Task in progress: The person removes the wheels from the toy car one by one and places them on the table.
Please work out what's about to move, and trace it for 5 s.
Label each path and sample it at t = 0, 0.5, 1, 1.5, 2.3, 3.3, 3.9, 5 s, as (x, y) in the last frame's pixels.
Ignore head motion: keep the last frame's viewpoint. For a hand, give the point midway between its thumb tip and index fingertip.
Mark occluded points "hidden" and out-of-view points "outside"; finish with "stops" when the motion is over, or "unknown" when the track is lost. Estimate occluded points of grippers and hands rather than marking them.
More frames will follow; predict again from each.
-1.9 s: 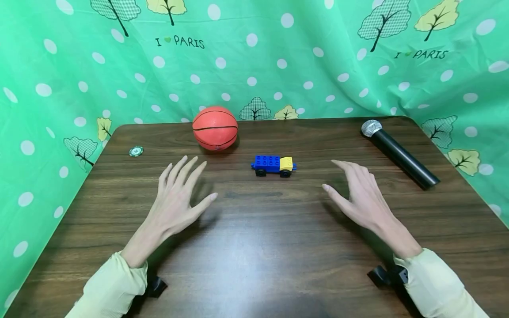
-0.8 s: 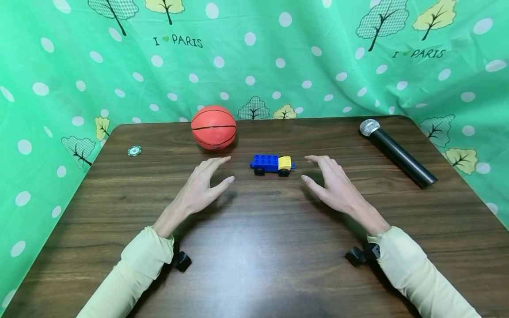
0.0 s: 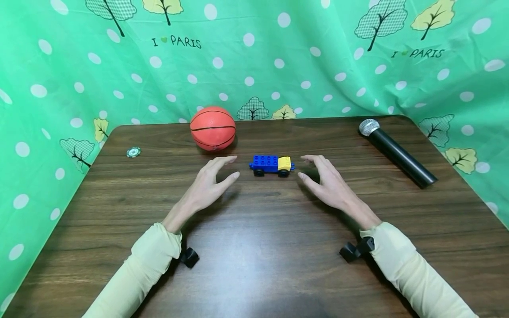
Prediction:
left hand: (244, 165) (250, 164) (256, 163) (260, 160) (262, 160) (264, 161) (264, 159) (263, 154)
right hand: (310, 165) (305, 164) (301, 164) (298, 163) (295, 162) stops

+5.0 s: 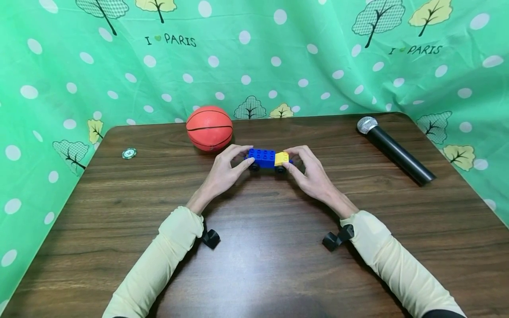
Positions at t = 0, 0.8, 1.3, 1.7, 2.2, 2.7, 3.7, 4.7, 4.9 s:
blue and yellow toy car: (268, 159) (269, 159) (267, 162) (265, 168) (266, 168) (265, 169) (267, 172) stops
black toy wheel: (280, 170) (282, 169) (280, 172) (279, 175) (281, 166) (279, 161) stops
left hand: (260, 153) (259, 152) (268, 152) (274, 160) (273, 155) (274, 159) (278, 162) stops

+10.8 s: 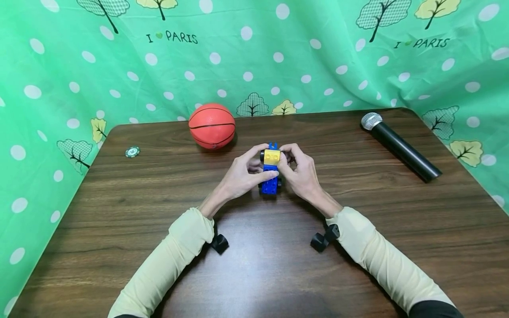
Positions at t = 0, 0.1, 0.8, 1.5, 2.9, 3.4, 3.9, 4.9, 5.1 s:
blue and yellow toy car: (270, 170) (270, 171) (269, 173) (268, 174) (260, 168) stops
black toy wheel: (285, 157) (285, 158) (284, 158) (284, 160) (288, 154) (290, 151) (297, 149) (303, 151) (303, 151)
left hand: (281, 159) (280, 160) (280, 162) (280, 163) (269, 157) stops
right hand: (288, 155) (289, 155) (288, 158) (288, 161) (292, 153) (297, 151) (304, 148) (311, 150) (312, 150)

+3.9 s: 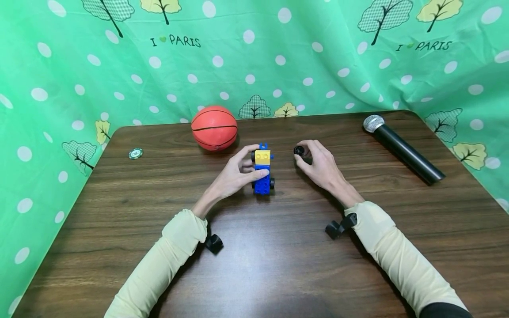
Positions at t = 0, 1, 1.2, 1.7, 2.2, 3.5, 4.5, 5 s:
blue and yellow toy car: (262, 170) (263, 171) (263, 172) (262, 171) (263, 171) (264, 166) (267, 161) (269, 160)
right hand: (306, 150) (313, 152) (313, 152) (314, 150) (310, 152) (280, 172) (284, 169) (286, 167)

